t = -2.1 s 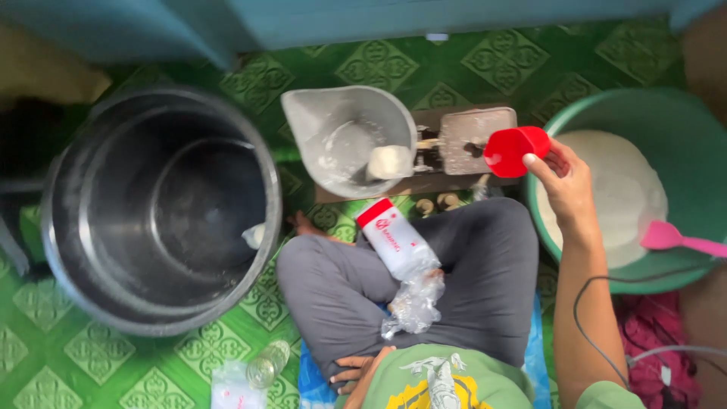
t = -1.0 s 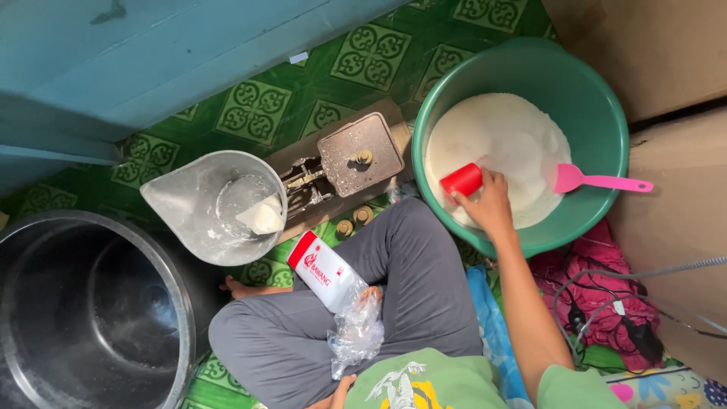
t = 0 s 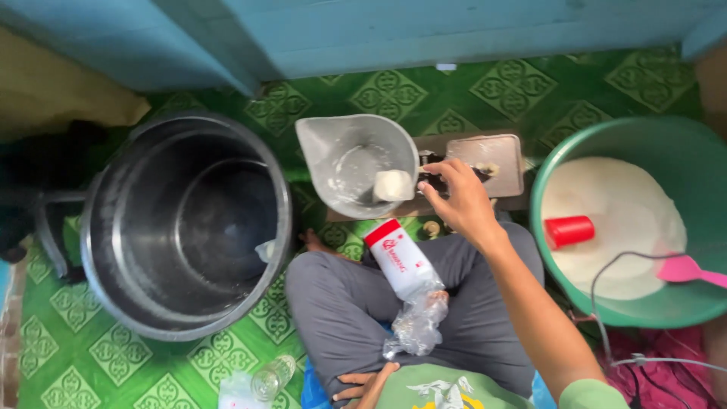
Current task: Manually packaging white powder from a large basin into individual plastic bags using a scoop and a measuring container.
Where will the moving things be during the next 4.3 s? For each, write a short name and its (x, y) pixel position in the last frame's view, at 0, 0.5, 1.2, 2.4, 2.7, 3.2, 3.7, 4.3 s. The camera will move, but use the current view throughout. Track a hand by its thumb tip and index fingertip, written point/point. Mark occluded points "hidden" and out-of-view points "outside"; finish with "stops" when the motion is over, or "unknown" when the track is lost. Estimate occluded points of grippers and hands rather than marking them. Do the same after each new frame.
small clear bag of white powder: (393, 186) (380, 186) (364, 228) (384, 277) (389, 274) (389, 274) (389, 257) (387, 215)
right hand: (424, 184)/(426, 171) (382, 173)/(385, 175) (352, 226)/(355, 225) (375, 284)/(385, 296) (383, 283)/(390, 294) (388, 283)/(381, 280) (391, 264)/(388, 261) (395, 216)/(396, 211)

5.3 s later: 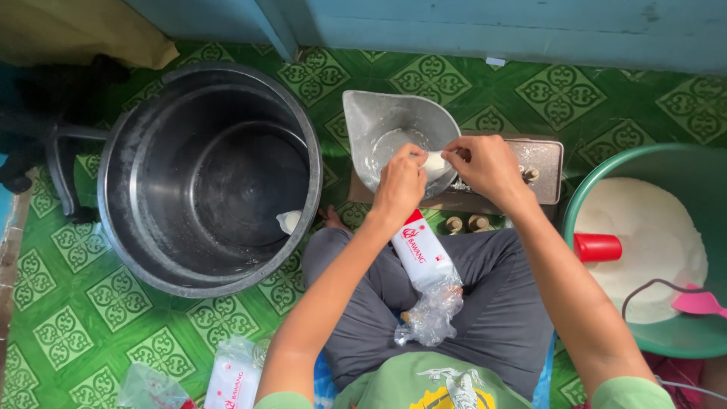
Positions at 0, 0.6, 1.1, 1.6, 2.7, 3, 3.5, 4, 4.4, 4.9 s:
red plastic scoop cup: (598, 248) (598, 248) (598, 248) (598, 248) (604, 245) (647, 241) (643, 242) (662, 263) (669, 265) (642, 214)
left hand: (421, 171)/(429, 159) (432, 184)/(432, 162) (440, 187)/(434, 163) (443, 217)/(435, 195) (424, 299)/(418, 289) (413, 291)/(408, 280) (384, 284)/(375, 265) (410, 270)/(403, 254) (412, 259)/(413, 250) (416, 270)/(418, 254)
right hand: (450, 156)/(450, 152) (451, 159)/(452, 153) (456, 165)/(458, 158) (493, 173)/(495, 164) (592, 253)/(629, 241) (636, 258)/(668, 237) (628, 251)/(666, 235) (674, 268)/(695, 256) (685, 272)/(712, 260) (662, 225)/(685, 199)

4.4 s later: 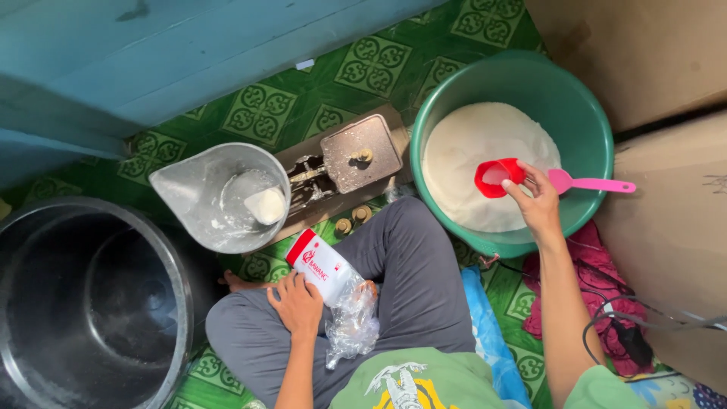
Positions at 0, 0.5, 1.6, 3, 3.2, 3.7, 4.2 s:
red plastic scoop cup: (500, 177) (401, 173) (179, 218) (173, 222) stops
left hand: (306, 286)/(303, 277) (311, 295)/(306, 280) (297, 300)/(294, 289) stops
right hand: (503, 182)/(520, 160) (418, 175)/(427, 141) (229, 228)/(213, 189) (223, 231)/(208, 195) stops

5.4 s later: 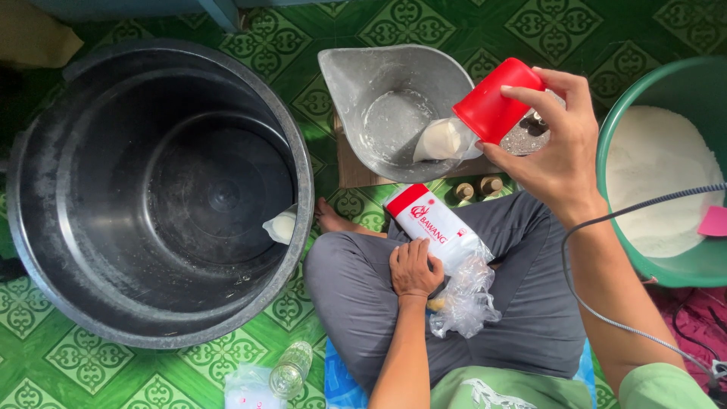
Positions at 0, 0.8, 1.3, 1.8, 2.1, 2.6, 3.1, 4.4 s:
red plastic scoop cup: (499, 102) (497, 105) (504, 106) (590, 113) (683, 135) (711, 175) (676, 183) outside
left hand: (430, 255)/(428, 241) (430, 255)/(427, 240) (431, 254)/(429, 240) (436, 256)/(435, 238) (441, 255)/(440, 237) (454, 248)/(448, 236) (456, 248)/(449, 235) (447, 253)/(444, 237)
right hand: (484, 144)/(508, 88) (484, 146)/(505, 91) (494, 139)/(525, 83) (596, 133)/(623, 90) (694, 145)/(723, 120) (682, 194)/outside (653, 195)/(705, 180) outside

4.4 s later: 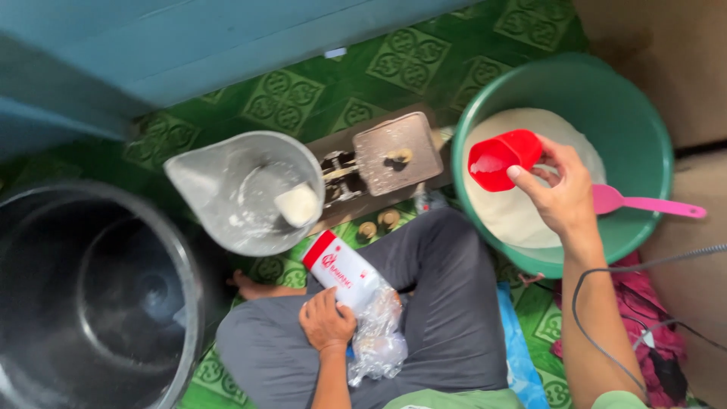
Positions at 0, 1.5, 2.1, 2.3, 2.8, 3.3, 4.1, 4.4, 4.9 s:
red plastic scoop cup: (504, 160) (266, 201) (267, 200) (268, 200) (267, 198) (277, 189) (265, 197) stops
left hand: (338, 304)/(335, 289) (328, 312)/(322, 296) stops
right hand: (513, 169)/(529, 138) (274, 234)/(271, 173) (276, 232)/(271, 171) (277, 232)/(271, 171) (278, 230)/(270, 170) (281, 220)/(286, 159) (277, 229)/(267, 169) stops

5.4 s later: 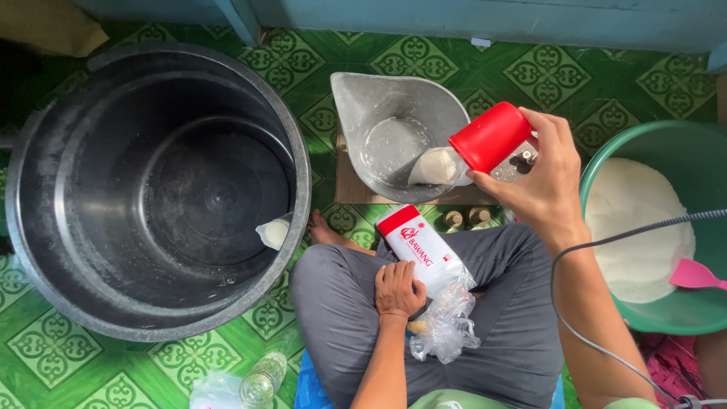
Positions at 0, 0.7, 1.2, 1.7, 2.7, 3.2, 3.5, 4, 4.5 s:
red plastic scoop cup: (491, 137) (496, 140) (489, 139) (492, 142) (662, 230) (649, 234) (604, 232) stops
left hand: (415, 279)/(412, 263) (415, 279)/(413, 264) (415, 279)/(413, 264) (414, 279)/(413, 262) (428, 277)/(428, 262) (433, 275)/(432, 262) (435, 274)/(433, 261) (428, 277)/(426, 263) (420, 281)/(418, 264)
right hand: (478, 174)/(519, 110) (483, 178)/(526, 115) (477, 178)/(519, 114) (481, 178)/(531, 115) (662, 233)/(691, 235) (633, 241)/(686, 234) (610, 234)/(639, 226) (635, 232)/(681, 213) (522, 188)/(528, 168)

